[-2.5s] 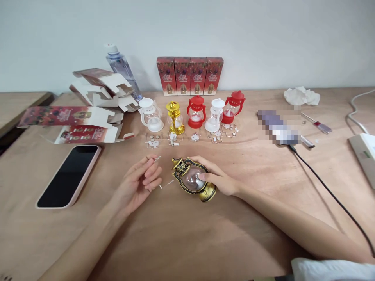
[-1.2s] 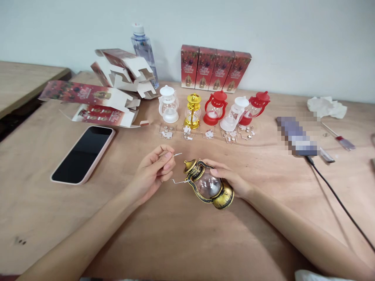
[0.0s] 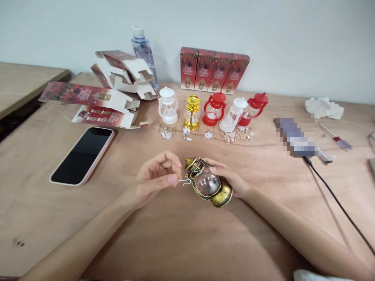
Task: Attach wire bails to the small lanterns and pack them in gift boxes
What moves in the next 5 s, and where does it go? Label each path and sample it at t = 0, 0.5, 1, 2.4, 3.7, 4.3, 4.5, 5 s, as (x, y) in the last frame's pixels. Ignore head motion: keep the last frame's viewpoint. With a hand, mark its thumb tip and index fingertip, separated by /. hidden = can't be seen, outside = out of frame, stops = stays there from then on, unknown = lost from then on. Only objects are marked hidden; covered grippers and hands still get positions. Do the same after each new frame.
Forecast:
wire bail: (180, 180) (188, 196) (177, 167) (175, 163) (178, 164) (175, 159) (175, 164) (172, 167)
left hand: (179, 177)/(180, 172) (184, 197)/(192, 204) (181, 187)/(186, 190) (177, 177)/(182, 182) (182, 175)/(186, 183) (178, 171)/(185, 173) (176, 168)/(184, 171) (157, 171)/(185, 153)

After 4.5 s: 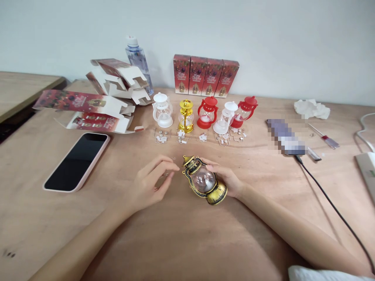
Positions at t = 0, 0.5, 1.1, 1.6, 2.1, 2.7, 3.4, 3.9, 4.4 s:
antique bronze lantern: (204, 180) (204, 180) (204, 182) (202, 184) (196, 197) stops
wire bail: (169, 167) (167, 170) (159, 174) (170, 180) (166, 168) (166, 179) stops
left hand: (170, 171)/(178, 173) (153, 175)/(180, 156) (178, 170)/(174, 170) (170, 165)/(171, 173) (168, 157)/(164, 160) (172, 165)/(172, 174) (170, 162)/(169, 171) (178, 163)/(172, 174) (178, 164)/(173, 176)
right hand: (204, 168)/(192, 164) (204, 169)/(192, 163) (203, 170)/(192, 165) (202, 173)/(191, 168) (193, 187)/(185, 182) (193, 188)/(184, 183) (191, 190)/(182, 185) stops

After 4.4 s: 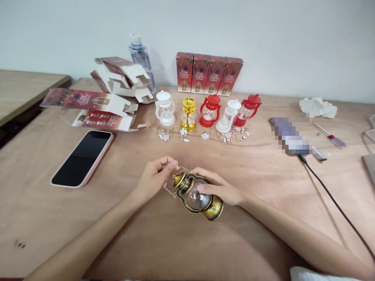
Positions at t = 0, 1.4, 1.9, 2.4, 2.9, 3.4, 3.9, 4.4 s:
antique bronze lantern: (198, 196) (198, 195) (200, 193) (200, 195) (196, 193) (208, 159) stops
wire bail: (171, 176) (172, 175) (173, 173) (173, 173) (167, 168) (201, 169) hidden hidden
left hand: (181, 162)/(175, 173) (181, 162)/(175, 171) (181, 161)/(176, 170) (182, 159)/(175, 169) (171, 152)/(170, 161) (157, 178)/(183, 172) (113, 98)/(114, 93) (109, 101)/(109, 90)
right hand: (195, 188)/(186, 182) (195, 186)/(190, 184) (199, 184)/(191, 182) (201, 188)/(190, 181) (197, 187)/(186, 180) (211, 167)/(212, 149) (215, 183)/(230, 157) (187, 218)/(186, 224)

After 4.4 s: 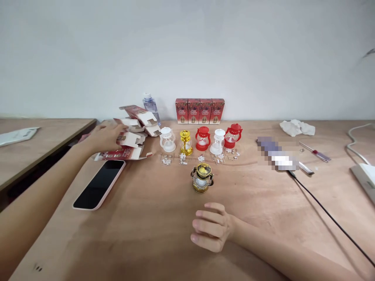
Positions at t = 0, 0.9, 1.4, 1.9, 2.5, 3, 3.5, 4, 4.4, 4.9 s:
red cardboard gift box: (114, 139) (166, 180) (162, 187) (161, 187) (161, 188) (162, 190) (164, 204) (160, 202) (161, 199) (164, 195)
left hand: (128, 136)/(129, 129) (169, 193)/(172, 196) (177, 202)/(179, 207) (179, 201)/(182, 202) (176, 198)/(182, 205) (176, 204)/(179, 212) unknown
right hand: (189, 237)/(188, 244) (198, 223)/(188, 218) (200, 208)/(187, 201) (195, 202)/(190, 200) (197, 202)/(187, 197) (200, 201)/(191, 198) (196, 206)/(188, 205) (196, 206)/(188, 205) (197, 204)/(189, 203) (203, 208)/(191, 199)

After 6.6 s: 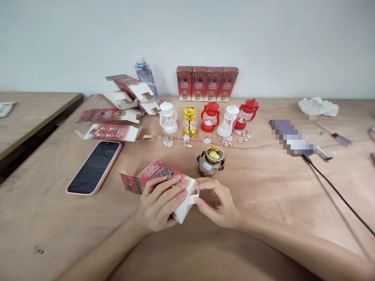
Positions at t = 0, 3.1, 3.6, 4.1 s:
antique bronze lantern: (211, 161) (185, 151) (192, 157) (193, 170)
red cardboard gift box: (165, 187) hidden hidden (192, 170)
right hand: (196, 201)/(195, 190) (185, 169)/(192, 120) (185, 170)/(186, 146) (187, 177)/(189, 170)

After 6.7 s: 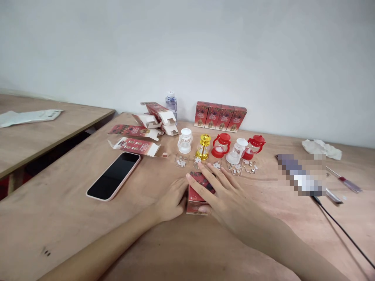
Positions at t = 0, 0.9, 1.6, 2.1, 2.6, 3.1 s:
red cardboard gift box: (200, 194) (200, 194) (224, 64) (185, 105) (188, 113) (183, 111)
right hand: (198, 205)/(187, 177) (197, 206)/(187, 177) (222, 92)/(257, 15) (187, 109)/(189, 92) (189, 114)/(191, 100) (252, 129)/(256, 118)

